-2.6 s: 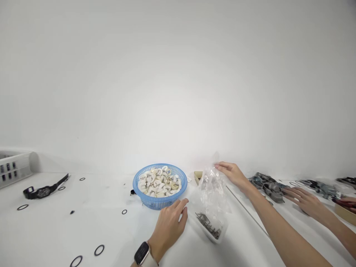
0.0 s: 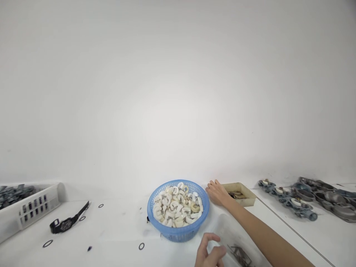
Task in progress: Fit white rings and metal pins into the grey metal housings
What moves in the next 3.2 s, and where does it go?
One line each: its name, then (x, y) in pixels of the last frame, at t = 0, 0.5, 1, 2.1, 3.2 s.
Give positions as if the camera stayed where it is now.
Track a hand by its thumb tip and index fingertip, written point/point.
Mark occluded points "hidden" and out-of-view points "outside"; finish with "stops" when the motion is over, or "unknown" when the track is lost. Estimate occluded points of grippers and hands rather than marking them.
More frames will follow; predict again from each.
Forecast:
translucent white tray of metal pins: (238, 246) (249, 263) (244, 245) (209, 194) (208, 188)
right hand: (206, 197)/(208, 194) (223, 249)/(222, 214) (240, 213)/(241, 220) (208, 180)/(209, 178) (210, 177)/(211, 176)

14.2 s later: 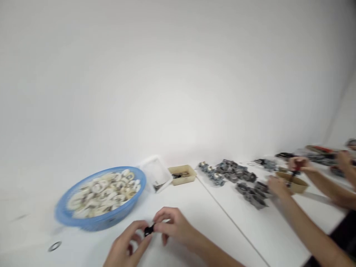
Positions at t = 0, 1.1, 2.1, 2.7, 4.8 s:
small black plastic part: (149, 230) (141, 225) (146, 235) (147, 237) (149, 231)
left hand: (151, 232)/(148, 227) (143, 226)/(141, 227) (149, 238)/(149, 234) (149, 226)/(146, 248) unknown
right hand: (152, 229)/(153, 223) (158, 235)/(155, 237) (151, 235)/(149, 231) (151, 237)/(150, 240) (152, 244)/(150, 231)

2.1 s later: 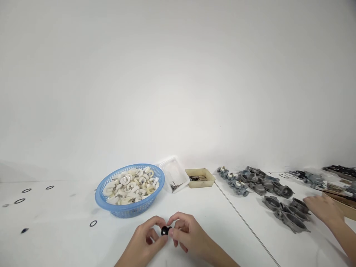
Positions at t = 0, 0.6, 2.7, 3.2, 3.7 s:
left hand: (168, 234)/(167, 230) (168, 223)/(166, 242) unknown
right hand: (170, 232)/(168, 227) (170, 234)/(169, 236) (171, 240)/(169, 228) (171, 232)/(168, 230) (172, 238)/(168, 236)

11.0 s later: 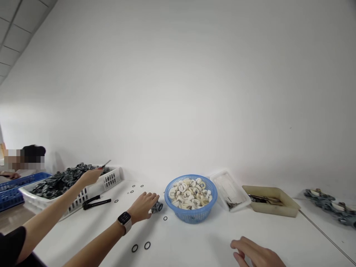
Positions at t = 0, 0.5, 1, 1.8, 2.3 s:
grey metal housing: (156, 207) (155, 204) (161, 233) (229, 245) (230, 256)
left hand: (150, 215)/(159, 200) (157, 206)/(159, 195) (157, 228)/(166, 221) (222, 232)/(231, 235) outside/(232, 250)

